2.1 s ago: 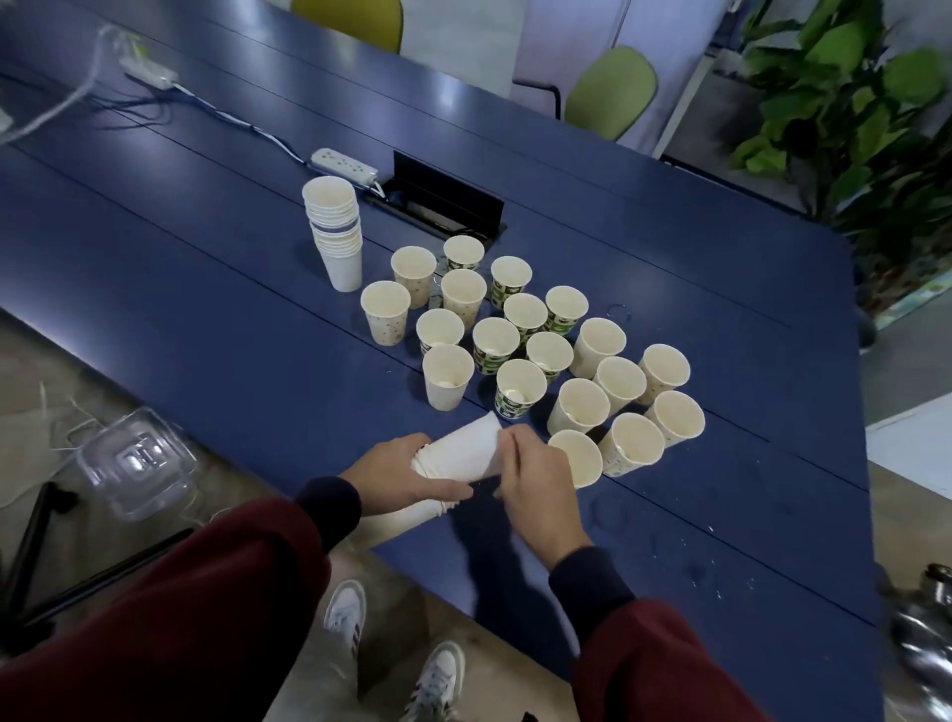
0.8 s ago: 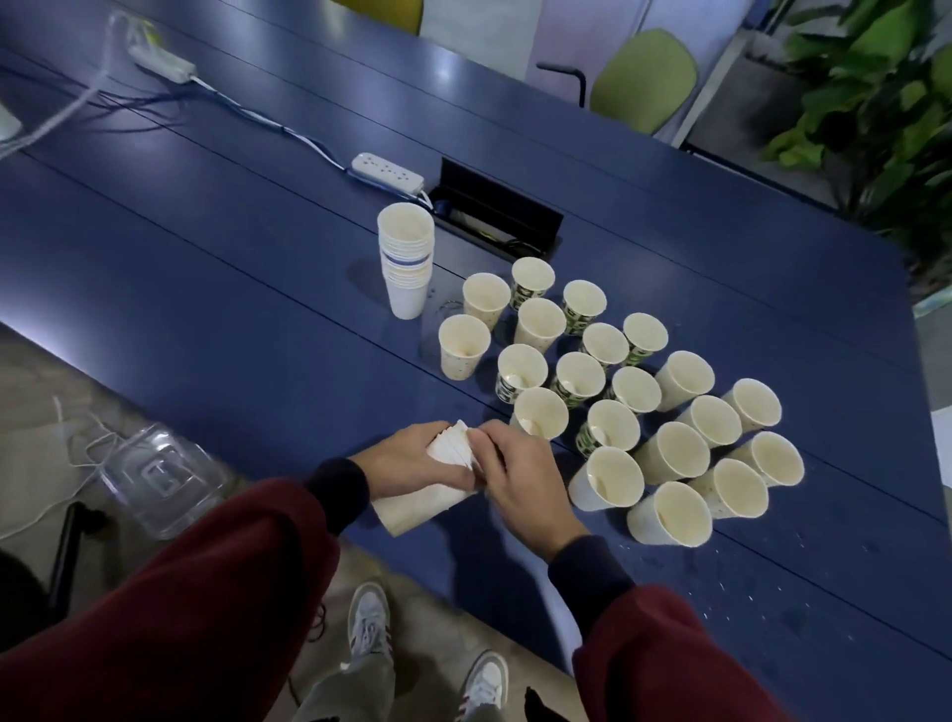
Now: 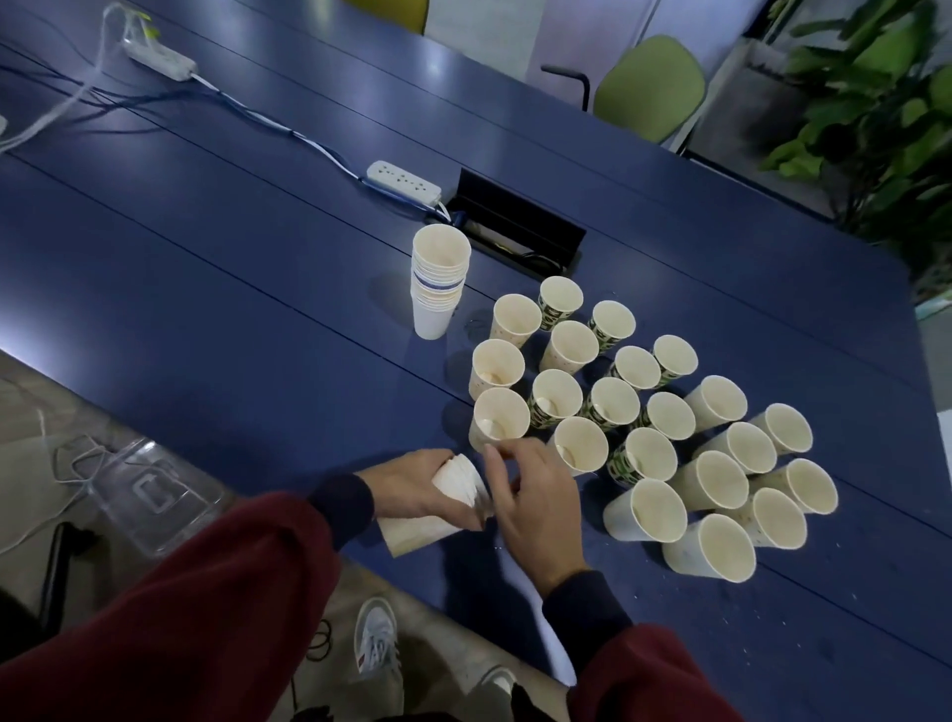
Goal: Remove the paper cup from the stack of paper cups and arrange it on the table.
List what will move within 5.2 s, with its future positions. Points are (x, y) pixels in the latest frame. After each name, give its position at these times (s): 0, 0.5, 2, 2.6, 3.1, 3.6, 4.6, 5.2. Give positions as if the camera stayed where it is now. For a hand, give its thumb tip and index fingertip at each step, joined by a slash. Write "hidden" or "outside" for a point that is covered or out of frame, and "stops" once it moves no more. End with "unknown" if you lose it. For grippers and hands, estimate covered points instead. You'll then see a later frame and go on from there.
short stack of white paper cups: (434, 506) (490, 514) (558, 402) (640, 363) (687, 281) (663, 302) (671, 313) (671, 313)
white paper cup: hidden hidden hidden hidden (768, 312) (727, 342) (733, 348) (733, 348)
left hand: (482, 524)/(469, 488) (547, 537)/(535, 497) (616, 437)/(591, 377) (692, 381)/(682, 359) (759, 275)/(721, 259) (689, 313)/(672, 277) (613, 208)/(592, 183) (408, 253)/(423, 221)
right hand: (493, 449)/(494, 460) (551, 476)/(563, 511) (613, 392)/(603, 409) (711, 321)/(703, 344) (835, 293)/(819, 308) (738, 351)/(738, 359) (643, 277)/(647, 267) (432, 263)/(466, 210)

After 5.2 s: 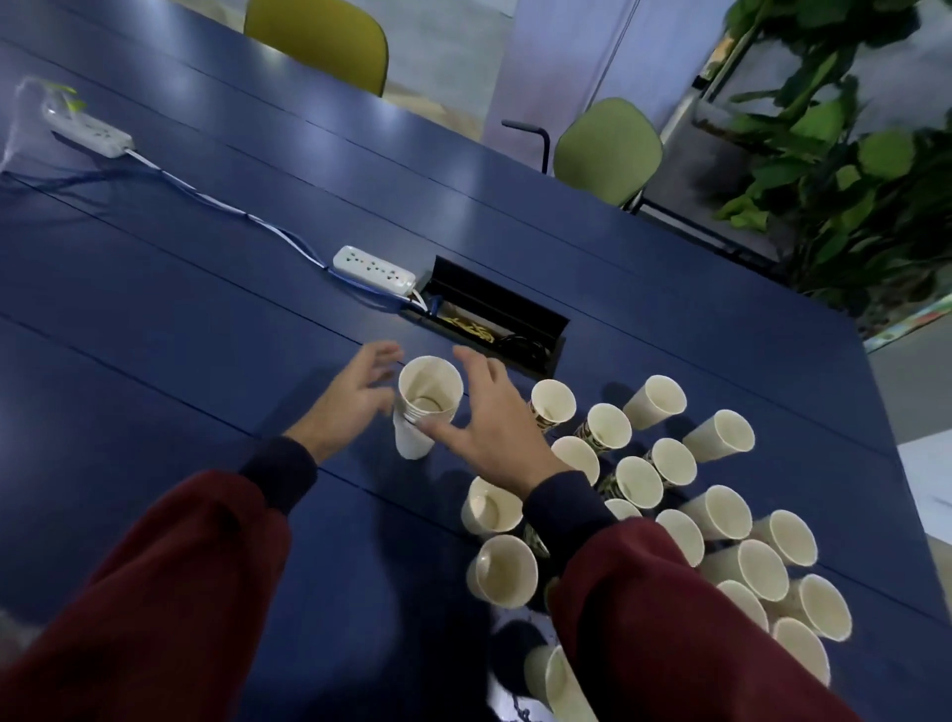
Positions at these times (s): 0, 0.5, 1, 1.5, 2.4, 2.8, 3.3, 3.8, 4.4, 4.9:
tall stack of paper cups: (424, 405) (419, 421) (398, 444) (395, 436) (402, 447) (401, 458) (379, 470) (375, 485) (373, 510) (369, 560)
white paper cup: hidden hidden hidden (451, 377) (507, 369) stops
white paper cup: hidden hidden hidden hidden hidden hidden (439, 397) (465, 400) stops
left hand: (392, 407)/(404, 355) (449, 432)/(443, 389) (445, 415)/(444, 381) (446, 406)/(442, 379) (454, 416)/(443, 395) (458, 425)/(449, 406) (434, 430)/(431, 418) (430, 440)/(414, 438) (433, 473)/(426, 462) (436, 515)/(424, 497)
right hand: (420, 422)/(454, 350) (424, 381)/(456, 362) (455, 380)/(453, 387) (467, 366)/(462, 380) (465, 372)/(464, 380) (463, 386)/(462, 404) (461, 375)/(460, 394) (456, 414)/(455, 411) (437, 439)/(442, 467) (445, 463)/(447, 492)

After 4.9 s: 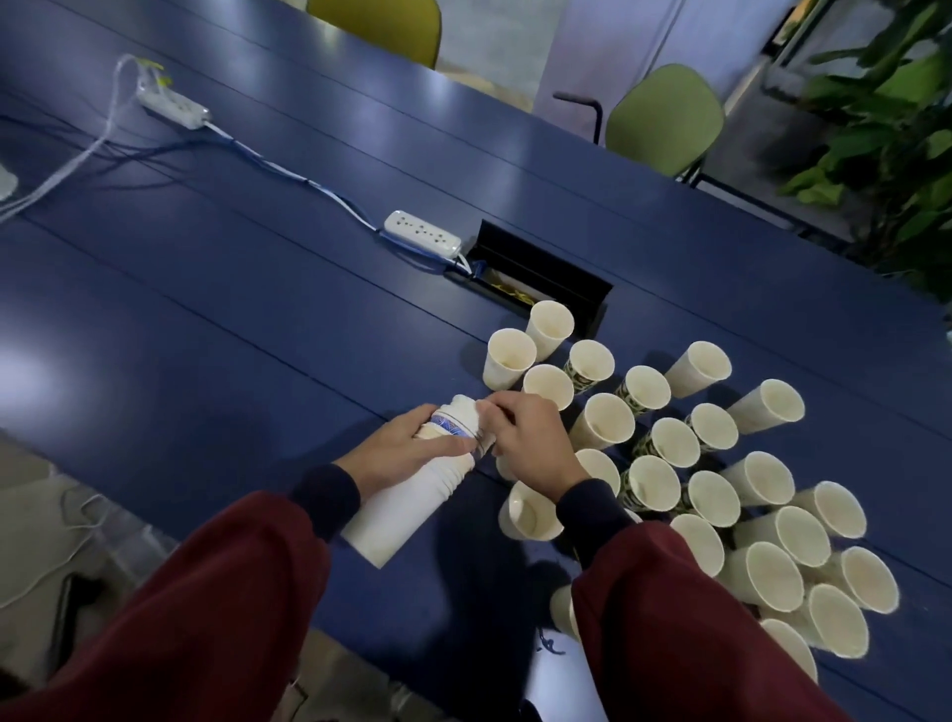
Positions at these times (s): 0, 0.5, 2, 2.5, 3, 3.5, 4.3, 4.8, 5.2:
tall stack of paper cups: (411, 487) (374, 515) (357, 599) (428, 609) (571, 517) (708, 491) (789, 473) (810, 498) (844, 533)
white paper cup: (464, 415) (484, 397) (469, 408) stops
blue and orange paper cup: hidden hidden hidden hidden (636, 451) (816, 444) (829, 445) (820, 442) (820, 442)
blue and orange paper cup: hidden hidden hidden hidden hidden hidden hidden (847, 445) (927, 469)
left hand: (474, 445)/(463, 432) (436, 467)/(416, 457) (423, 547)/(397, 538) (507, 557)/(491, 522) (674, 497)/(648, 471) (796, 478)/(755, 456) (844, 432)/(809, 441) (886, 456)/(841, 479) (923, 500)/(880, 519)
right hand: (483, 401)/(485, 428) (481, 413)/(474, 414) (449, 507)/(446, 521) (504, 496)/(502, 530) (674, 457)/(675, 507) (913, 456)/(883, 486) (852, 462)/(835, 460) (900, 459)/(890, 478) outside

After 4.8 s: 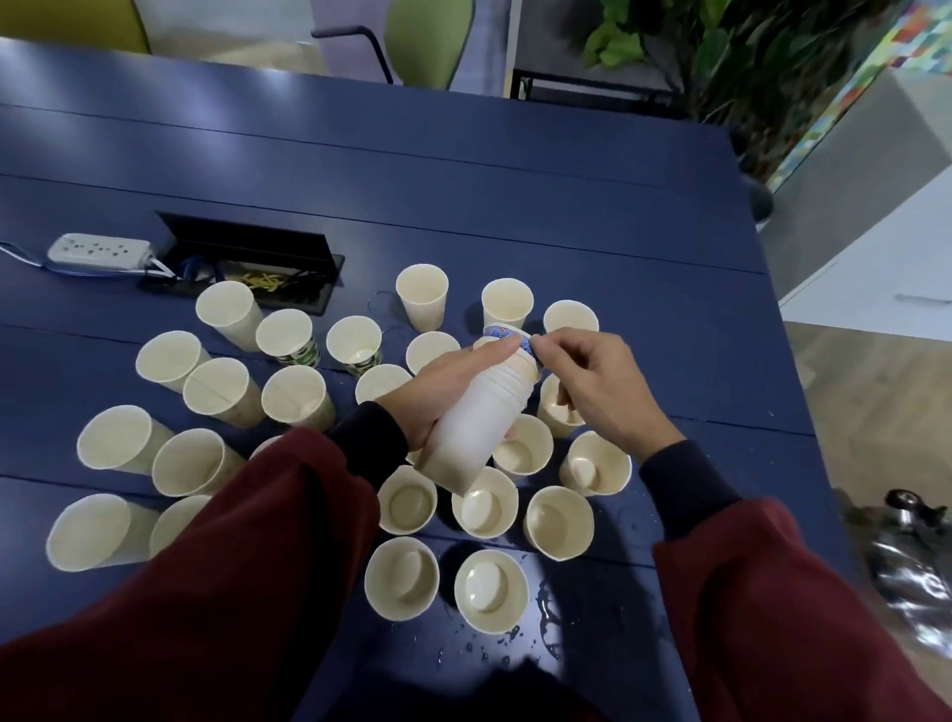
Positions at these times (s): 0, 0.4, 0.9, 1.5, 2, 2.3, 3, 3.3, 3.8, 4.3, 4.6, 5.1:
tall stack of paper cups: (479, 412) (506, 441) (513, 436) (455, 515) (483, 567) (540, 562) (538, 573) (563, 586) (580, 593) (577, 571) (573, 561) (583, 582)
blue and orange paper cup: (510, 338) (623, 330) (634, 371) stops
white paper cup: hidden hidden hidden hidden (554, 480) (697, 446) (656, 433) (663, 428) stops
cream paper cup with orange print: hidden hidden hidden hidden hidden hidden hidden hidden (699, 549) (725, 543) (705, 545) hidden
left hand: (523, 341)/(528, 375) (564, 377)/(555, 408) (571, 370)/(547, 386) (524, 497)/(537, 472) (548, 547)/(549, 545) (606, 519)/(587, 506) (590, 505)/(580, 505) (628, 543)/(618, 532) (646, 542)/(629, 549) (655, 546)/(601, 509) (637, 520)/(602, 497) (655, 576)/(627, 523)
right hand: (538, 339)/(531, 365) (662, 329)/(646, 349) (632, 385)/(631, 373) (536, 437)/(526, 483) (571, 486)/(573, 540) (761, 460)/(747, 482) (654, 491)/(661, 453) (639, 526)/(630, 537) (717, 505)/(699, 528) (713, 536)/(701, 524) (670, 560)/(665, 528) (654, 541)/(650, 575)

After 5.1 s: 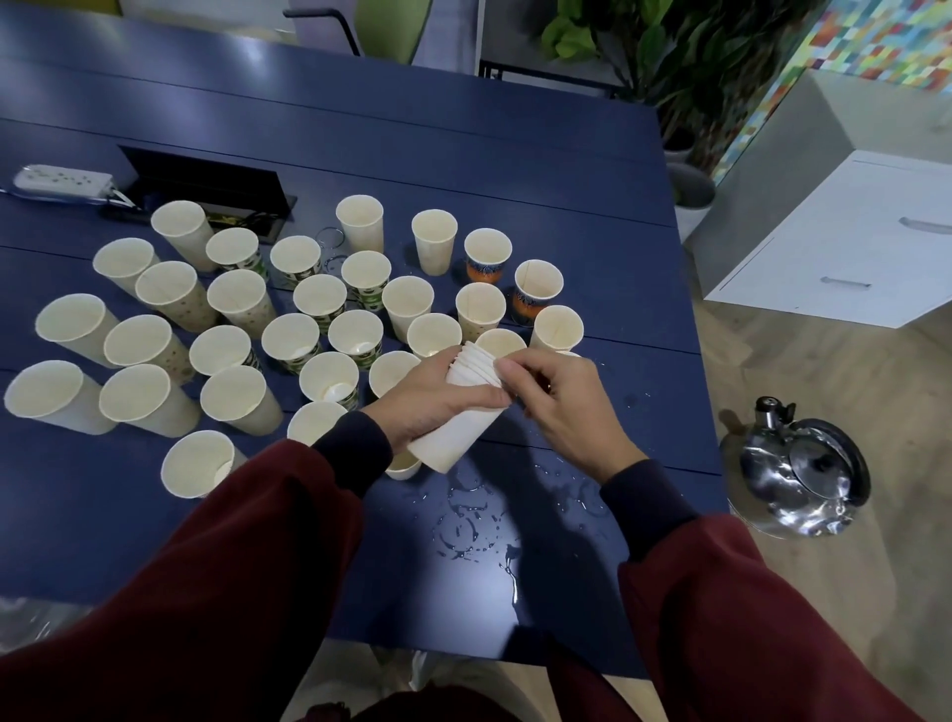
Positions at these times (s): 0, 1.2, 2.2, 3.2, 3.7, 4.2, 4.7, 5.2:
tall stack of paper cups: (458, 409) (378, 454) (393, 423) (140, 198) (168, 202) (174, 235) (290, 348) (340, 489)
white paper cup: hidden (472, 383) (504, 448) stops
white paper cup: hidden hidden hidden (296, 158) (317, 210) stops
white paper cup: hidden hidden hidden hidden hidden hidden (291, 300) (457, 441)
left hand: (510, 396)/(498, 368) (443, 450)/(417, 401) (450, 426)/(422, 379) (200, 182)/(172, 175) (218, 198)/(203, 188) (251, 239)/(239, 219) (352, 352)/(346, 325) (387, 467)/(381, 450)
right hand: (505, 362)/(502, 389) (527, 375)/(515, 403) (458, 377)/(456, 376) (293, 160)/(286, 162) (301, 215)/(301, 218) (214, 193)/(218, 212) (331, 292)/(345, 323) (489, 405)/(505, 432)

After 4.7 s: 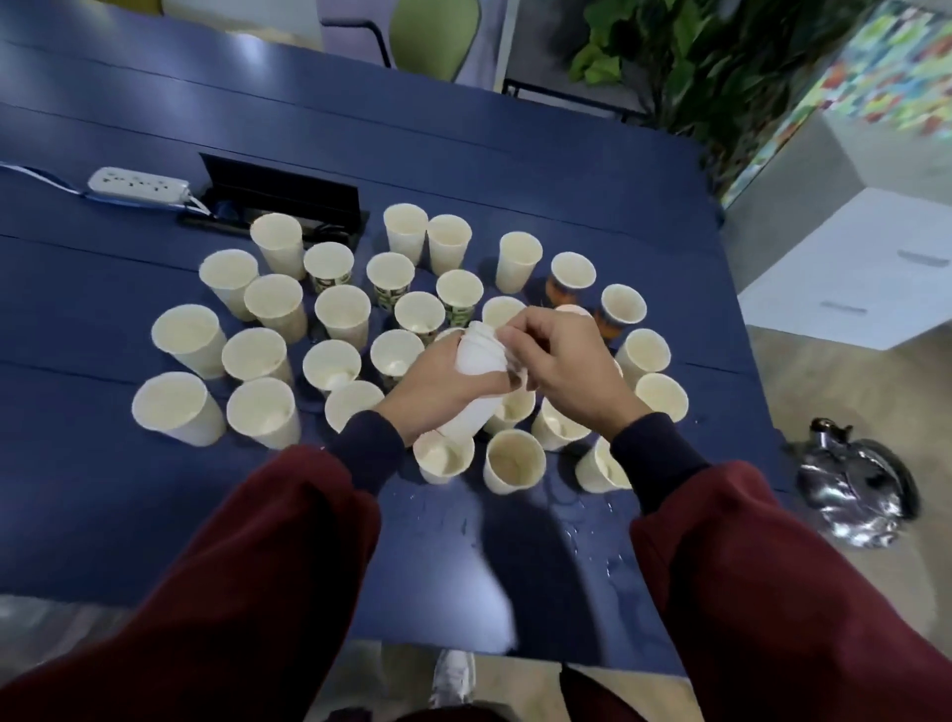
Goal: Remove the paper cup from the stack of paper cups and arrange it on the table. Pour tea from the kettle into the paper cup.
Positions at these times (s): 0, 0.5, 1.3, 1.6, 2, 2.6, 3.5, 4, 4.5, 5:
tall stack of paper cups: (476, 381) (524, 518) (493, 596) (477, 591) (475, 553) (427, 531) (421, 522) hidden hidden hidden
white paper cup: (486, 336) (614, 457) (576, 501) stops
white paper cup: hidden hidden hidden hidden (520, 527) (538, 540) (538, 570) hidden hidden hidden
left hand: (513, 383)/(503, 356) (551, 495)/(531, 477) (542, 599)/(508, 542) (523, 593)/(489, 542) (505, 558)/(465, 504) (450, 537)/(399, 505) (645, 464)/(633, 459) (857, 482)/(842, 480) (905, 500)/(899, 501) (919, 502)/(899, 477)
right hand: (505, 327)/(516, 356) (650, 438)/(661, 463) (530, 551)/(539, 583) (505, 543)/(523, 577) (541, 495)/(554, 525) (542, 557)/(552, 557) (694, 511)/(687, 504) (882, 528)/(873, 521) (941, 517)/(932, 510) (933, 514)/(934, 500)

